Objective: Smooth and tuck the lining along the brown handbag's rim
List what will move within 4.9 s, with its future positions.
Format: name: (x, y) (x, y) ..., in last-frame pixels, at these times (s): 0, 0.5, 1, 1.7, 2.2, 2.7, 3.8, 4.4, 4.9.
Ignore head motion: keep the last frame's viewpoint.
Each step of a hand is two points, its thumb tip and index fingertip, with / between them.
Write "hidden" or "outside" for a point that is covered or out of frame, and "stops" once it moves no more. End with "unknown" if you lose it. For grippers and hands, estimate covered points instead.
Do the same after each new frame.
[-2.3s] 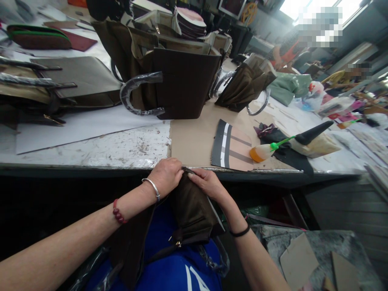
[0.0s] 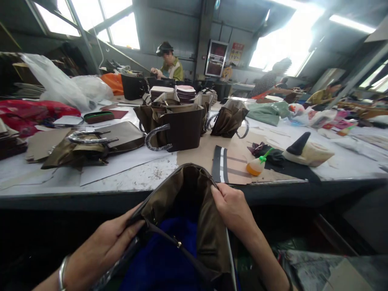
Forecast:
brown handbag with olive lining: (182, 217) (167, 188) (180, 235) (174, 209) (168, 201) (166, 205) (166, 208) stops
left hand: (142, 226)/(154, 207) (157, 132)/(156, 136) (170, 207)/(162, 220) (170, 186)/(163, 198) (171, 180)/(173, 188) (167, 181)/(164, 191) (168, 182)/(172, 184) (168, 182)/(169, 187) (168, 182)/(169, 188)
right hand: (215, 188)/(217, 201) (201, 189)/(200, 199) unknown

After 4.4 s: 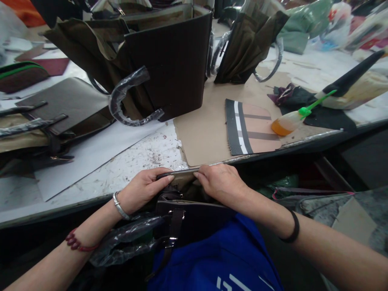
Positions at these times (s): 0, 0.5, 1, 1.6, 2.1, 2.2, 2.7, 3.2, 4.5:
brown handbag with olive lining: (185, 212) (186, 213) (185, 211) (185, 207) (186, 206) (186, 206) (190, 203) (195, 202) (198, 203)
left hand: (175, 177)/(178, 179) (174, 178)/(177, 181) (174, 178)/(175, 183) (175, 177)/(174, 182) (177, 176)/(174, 181) (177, 177)/(175, 182) (191, 173)/(190, 176) (201, 167)/(191, 173) (194, 169)/(186, 176)
right hand: (198, 174)/(202, 178) (199, 174)/(205, 178) (198, 172)/(204, 177) (198, 169)/(203, 175) (198, 168)/(203, 175) (198, 168)/(203, 174) (202, 167)/(205, 171) (204, 167)/(208, 173) (216, 165)/(217, 163)

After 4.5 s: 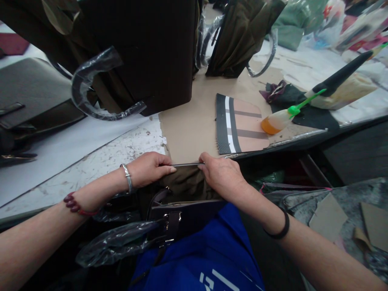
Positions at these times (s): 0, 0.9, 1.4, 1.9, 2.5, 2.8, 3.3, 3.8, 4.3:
brown handbag with olive lining: (181, 206) (183, 202) (184, 201) (179, 214) (196, 215) (195, 208) (184, 204) (182, 203) (183, 199)
left hand: (177, 170)/(170, 177) (186, 167)/(175, 169) (196, 167)/(190, 170) (190, 175)/(186, 181) (183, 174)/(179, 181) (192, 172)/(188, 179) (188, 169)/(184, 177) stops
right hand: (202, 165)/(203, 162) (202, 164)/(201, 163) (205, 163)/(201, 163) (199, 236)/(199, 213) (263, 193)/(251, 197) (228, 177)/(233, 169) (208, 168)/(213, 163) (205, 170)/(209, 165) (206, 163)/(210, 162)

